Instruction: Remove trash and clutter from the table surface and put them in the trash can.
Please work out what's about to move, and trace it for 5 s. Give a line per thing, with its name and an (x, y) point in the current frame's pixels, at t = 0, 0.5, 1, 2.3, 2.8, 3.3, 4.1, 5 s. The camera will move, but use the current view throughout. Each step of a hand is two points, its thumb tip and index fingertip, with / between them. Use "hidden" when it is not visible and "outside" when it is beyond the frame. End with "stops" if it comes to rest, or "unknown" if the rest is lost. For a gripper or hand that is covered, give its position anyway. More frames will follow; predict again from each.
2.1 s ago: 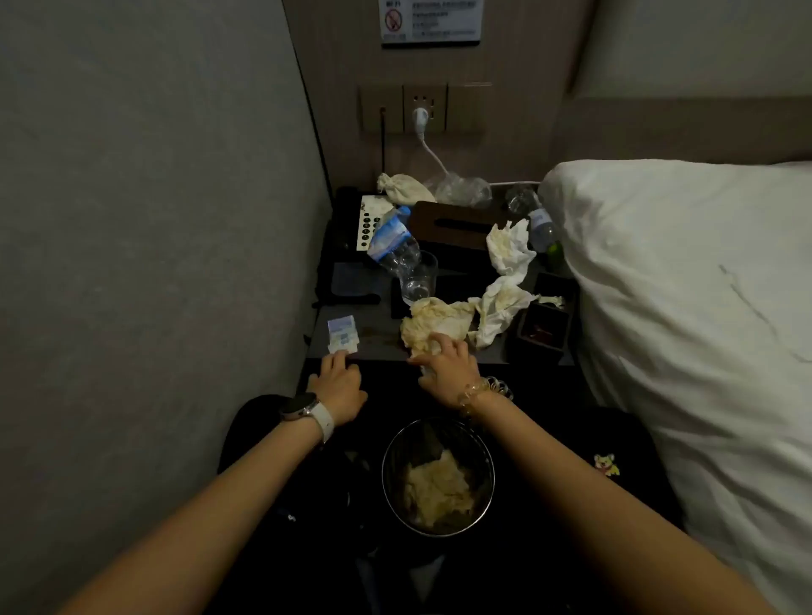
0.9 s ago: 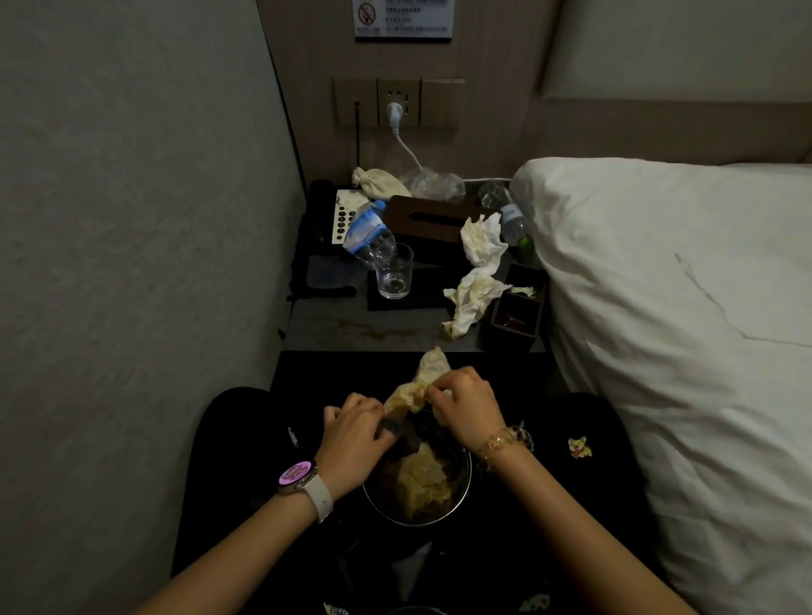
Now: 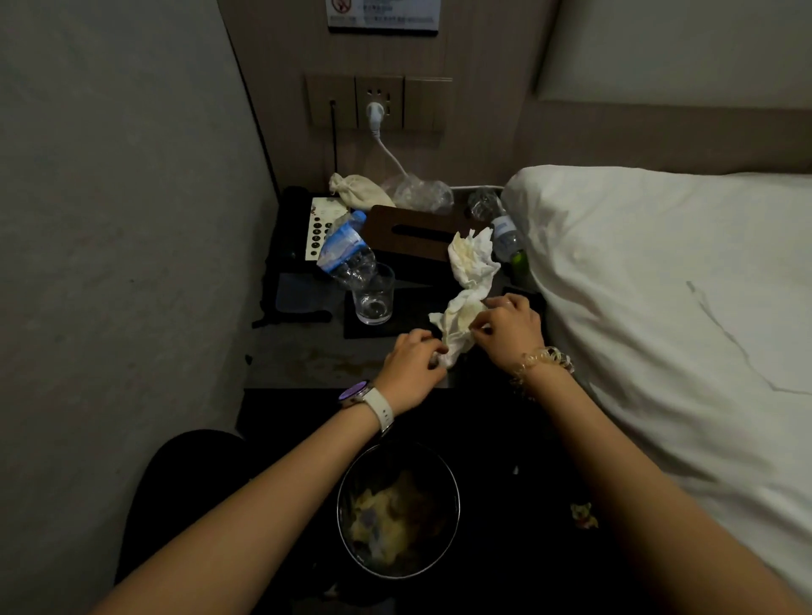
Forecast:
crumpled white tissue: (459, 322) (452, 320) (418, 324) (379, 536) hidden hidden hidden hidden
crumpled white tissue: (472, 259) (472, 259) (468, 256) (406, 507) hidden hidden hidden hidden
crushed blue-capped bottle: (346, 254) (346, 254) (346, 254) (346, 254) (350, 244) (350, 251) (329, 216) (371, 469)
crumpled clear plastic bag: (422, 195) (422, 195) (422, 195) (422, 195) (422, 195) (417, 192) (417, 201) (410, 481)
left hand: (442, 364)/(445, 346) (429, 352)/(433, 337) (409, 343)/(411, 313) (371, 430)/(380, 426) (340, 266)/(348, 241) (347, 249)/(357, 235) (322, 232)/(323, 215) (372, 489)/(371, 466)
right hand: (475, 328)/(473, 324) (458, 335)/(450, 327) (469, 289)/(466, 272) (412, 426)/(404, 409) (424, 260)/(413, 252) (428, 226)/(422, 215) (434, 201)/(439, 166) (420, 485)/(414, 454)

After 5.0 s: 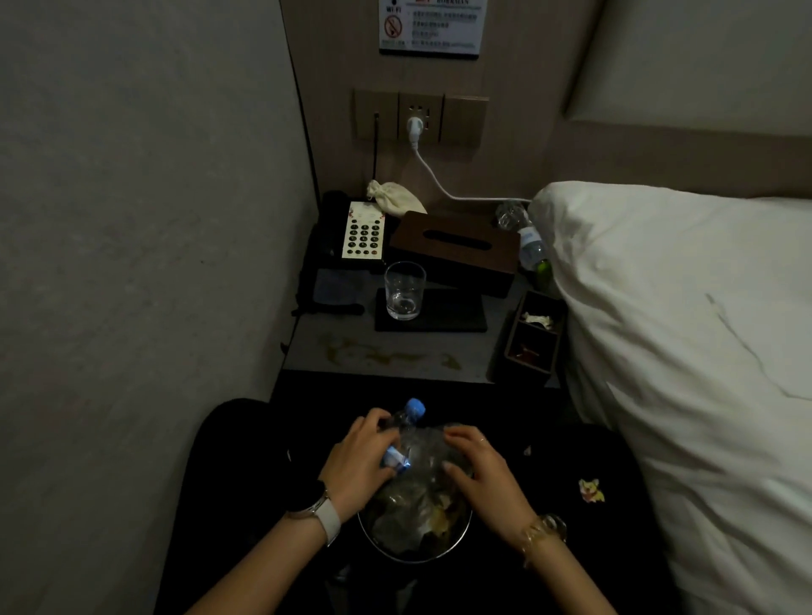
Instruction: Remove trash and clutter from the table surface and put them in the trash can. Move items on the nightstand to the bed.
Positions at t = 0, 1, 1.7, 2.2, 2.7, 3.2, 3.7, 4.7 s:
crushed blue-capped bottle: (395, 450) (384, 500) stops
crumpled clear plastic bag: (431, 463) (414, 510) stops
black divided organizer box: (534, 339) (536, 329) (508, 318) (564, 304) (792, 368) outside outside hidden
left hand: (397, 465)/(396, 445) (465, 387)/(467, 362) (480, 344)/(487, 350) (514, 294)/(531, 314) (731, 343)/(716, 355) outside/(776, 395) (779, 370)/(730, 393) (412, 302)/(381, 249)
right hand: (442, 462)/(438, 435) (511, 371)/(513, 356) (490, 350)/(488, 342) (532, 364)/(542, 342) (726, 416)/(747, 398) (786, 427)/(797, 406) (776, 413)/(811, 400) (444, 333)/(439, 280)

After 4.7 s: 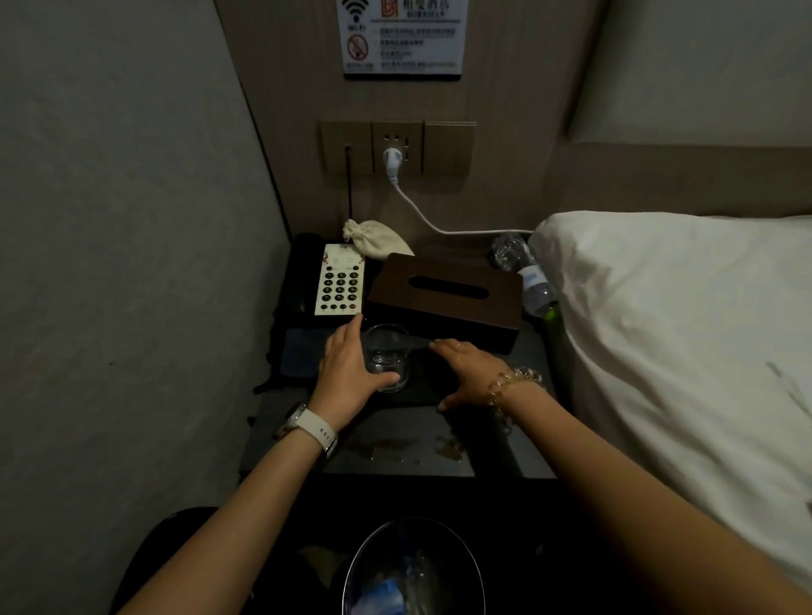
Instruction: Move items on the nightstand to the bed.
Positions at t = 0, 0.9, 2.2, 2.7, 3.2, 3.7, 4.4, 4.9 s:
clear drinking glass: (386, 358) (368, 331) (797, 371) outside (807, 404) stops
flat black tray: (422, 378) (430, 382) outside outside outside outside stops
green-capped water bottle: (528, 275) (528, 275) (528, 275) (528, 275) (528, 275) (528, 275) (526, 274) (542, 302)
left hand: (397, 376)/(357, 311) (390, 346)/(364, 293) (802, 405)/(768, 324) outside/(798, 349) outside/(775, 355) (681, 352)/(649, 292) (450, 333)/(450, 292) (479, 369)/(483, 314)
right hand: (438, 409)/(430, 340) (450, 406)/(430, 317) outside outside outside (765, 295)/(735, 251) (537, 332)/(532, 306) (557, 353)/(541, 331)

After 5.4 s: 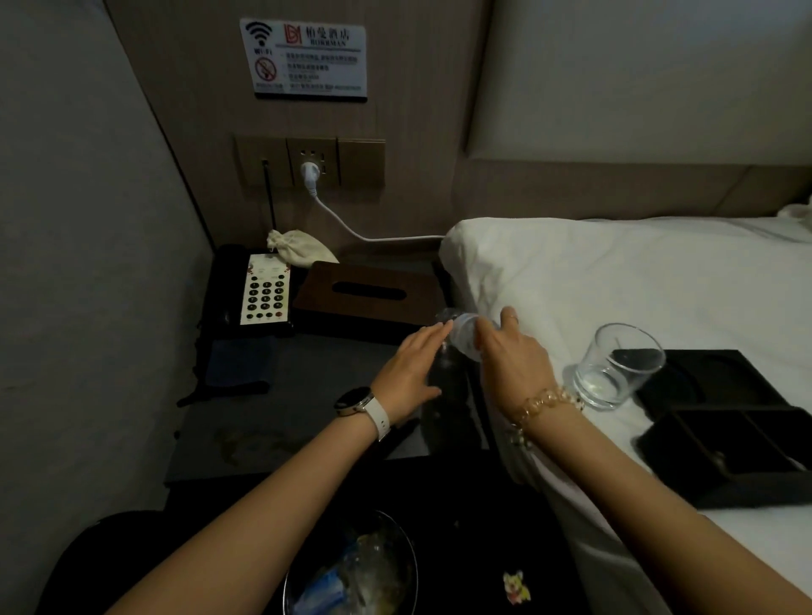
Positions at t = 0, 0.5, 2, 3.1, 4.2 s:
green-capped water bottle: (464, 335) (512, 397) (769, 541) (759, 524) (759, 524)
left hand: (443, 391)/(449, 321) (520, 437)/(499, 387) (771, 570)/(702, 496) (499, 362)/(485, 361) (332, 312)/(325, 282)
right hand: (490, 354)/(484, 332) (532, 348)/(526, 334) outside (568, 263)/(564, 265) (377, 335)/(368, 297)

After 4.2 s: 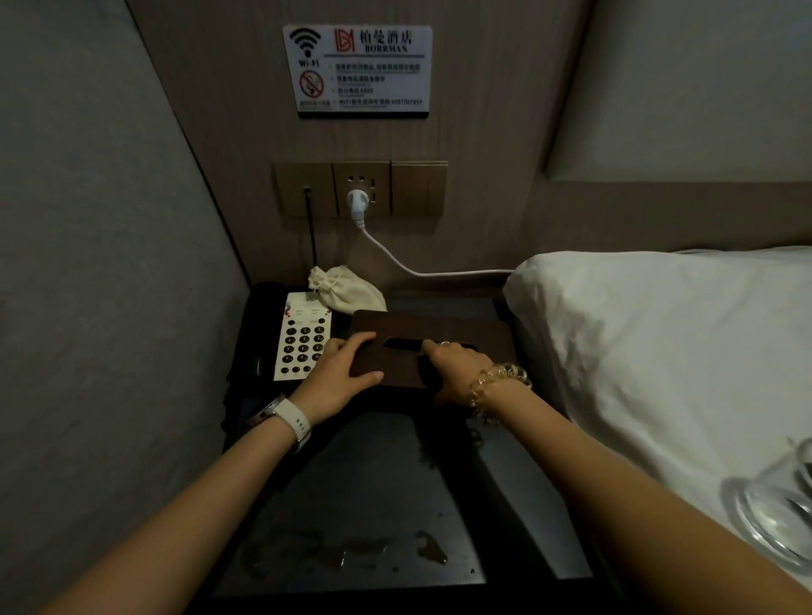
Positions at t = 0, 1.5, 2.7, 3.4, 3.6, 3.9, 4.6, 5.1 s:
brown tissue box: (431, 353) (748, 359) (723, 365) stops
cream drawstring pouch: (346, 289) (346, 289) (350, 294) (354, 294) (357, 298) (363, 296) (614, 265) outside
left hand: (383, 372)/(375, 332) (758, 399)/(696, 358) (352, 316)/(342, 301) (335, 300)/(334, 273) (341, 302)/(338, 284) (363, 287)/(351, 283) (658, 251)/(608, 227) outside
right hand: (436, 400)/(425, 350) outside (400, 333)/(388, 314) (376, 337)/(364, 331) (376, 340)/(360, 326) (371, 336)/(383, 307) (620, 294)/(599, 245) outside

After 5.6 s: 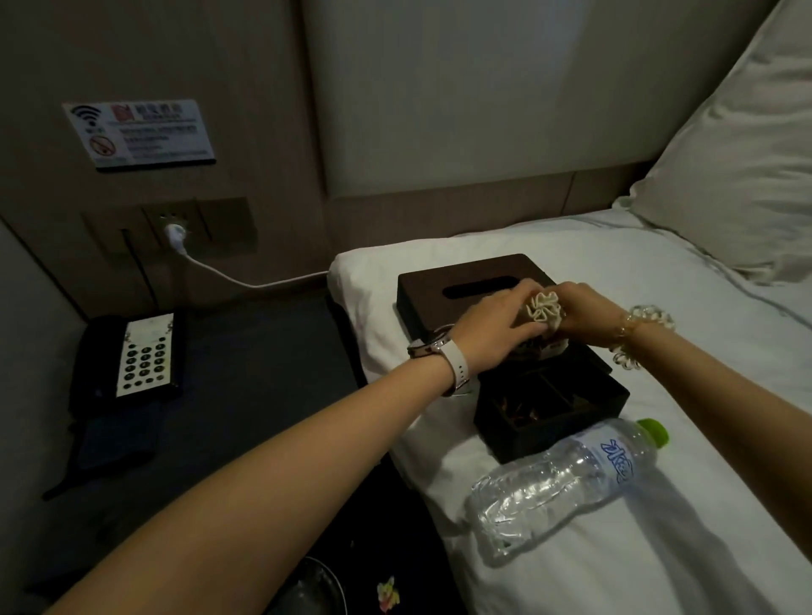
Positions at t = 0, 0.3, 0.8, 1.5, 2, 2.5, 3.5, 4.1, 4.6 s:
cream drawstring pouch: (543, 322) (538, 337) (530, 350) stops
black telephone with white keypad: (131, 358) (131, 358) (131, 358) (131, 358) (125, 358) (114, 337) (244, 227) (373, 229) (395, 251)
left hand: (546, 323)/(541, 298) (539, 324)/(529, 325) (384, 258)/(377, 258) (80, 341)/(69, 347) (95, 373)/(100, 375) (82, 357)/(86, 355) (213, 247)/(206, 236) (347, 243)/(345, 242) (372, 271)/(369, 263)
right hand: (531, 327)/(531, 318) (554, 360)/(525, 341) (406, 272)/(400, 258) (170, 332)/(192, 321) (161, 359)/(160, 357) (158, 346)/(167, 328) (299, 233)/(282, 226) (414, 227)/(409, 227) (431, 253)/(427, 257)

